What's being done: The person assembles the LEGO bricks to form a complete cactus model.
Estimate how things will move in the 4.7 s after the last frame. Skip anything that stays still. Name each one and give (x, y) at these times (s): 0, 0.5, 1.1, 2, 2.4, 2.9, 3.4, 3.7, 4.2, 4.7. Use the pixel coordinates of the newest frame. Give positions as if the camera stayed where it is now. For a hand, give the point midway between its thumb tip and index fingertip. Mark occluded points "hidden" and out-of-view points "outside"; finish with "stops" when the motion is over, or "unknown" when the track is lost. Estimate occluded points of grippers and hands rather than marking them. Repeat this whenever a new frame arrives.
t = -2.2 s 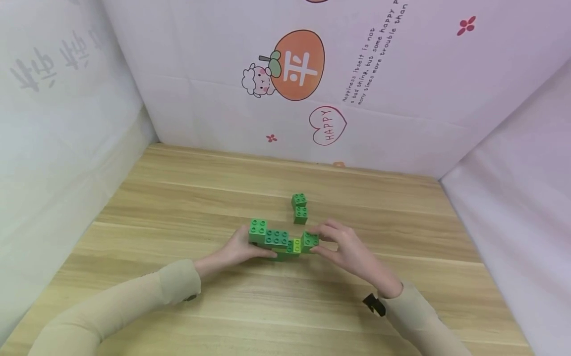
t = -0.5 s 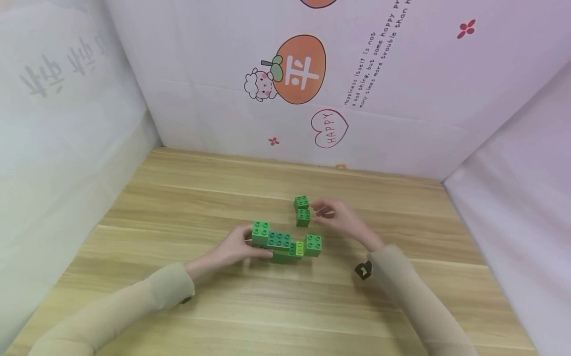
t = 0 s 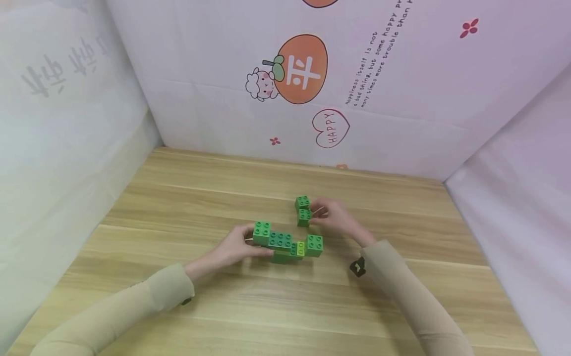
green 2x2 LEGO brick: (304, 218) (304, 218) (306, 217) (302, 217) (294, 223) (287, 230) (287, 232) stops
right hand: (315, 216) (314, 217) (316, 217) (312, 217) (304, 224) (297, 230) (296, 232) (295, 235) stops

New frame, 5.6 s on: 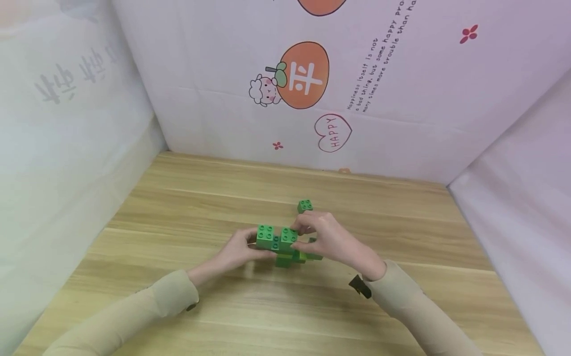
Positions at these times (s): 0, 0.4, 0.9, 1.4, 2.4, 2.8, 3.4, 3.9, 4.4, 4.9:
right hand: (298, 242) (301, 238) (317, 212) (318, 206) (313, 205) (314, 208) (317, 208) (317, 206) (315, 208) (312, 214)

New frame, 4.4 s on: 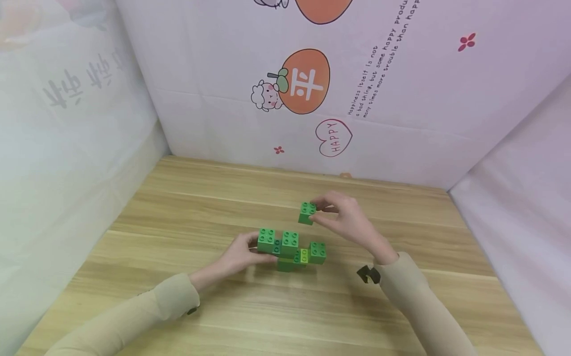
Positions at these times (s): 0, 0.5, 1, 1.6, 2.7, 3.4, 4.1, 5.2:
green 2x2 LEGO brick: (307, 213) (302, 218) (294, 227) (292, 231) stops
right hand: (316, 212) (312, 218) (304, 228) (302, 232) (301, 235) (301, 235) (313, 235) (326, 252)

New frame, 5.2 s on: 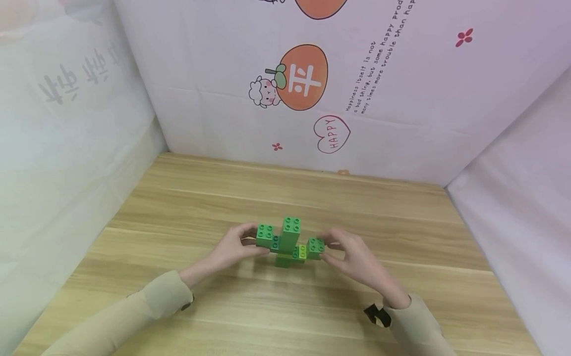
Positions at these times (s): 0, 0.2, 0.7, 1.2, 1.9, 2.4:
green LEGO cactus assembly: (286, 253) (286, 254) (289, 250) (293, 242) (297, 234) (298, 229)
green 2x2 LEGO brick: (289, 243) (289, 244) (292, 236) (297, 224) (300, 212) (300, 209)
green 2x2 LEGO brick: (291, 228) (291, 229) (295, 220) (300, 206) (302, 196) (302, 194)
left hand: (274, 243) (274, 243) (278, 237) (283, 227) (285, 218) (289, 217)
right hand: (325, 247) (325, 248) (328, 244) (332, 234) (334, 222) (332, 219)

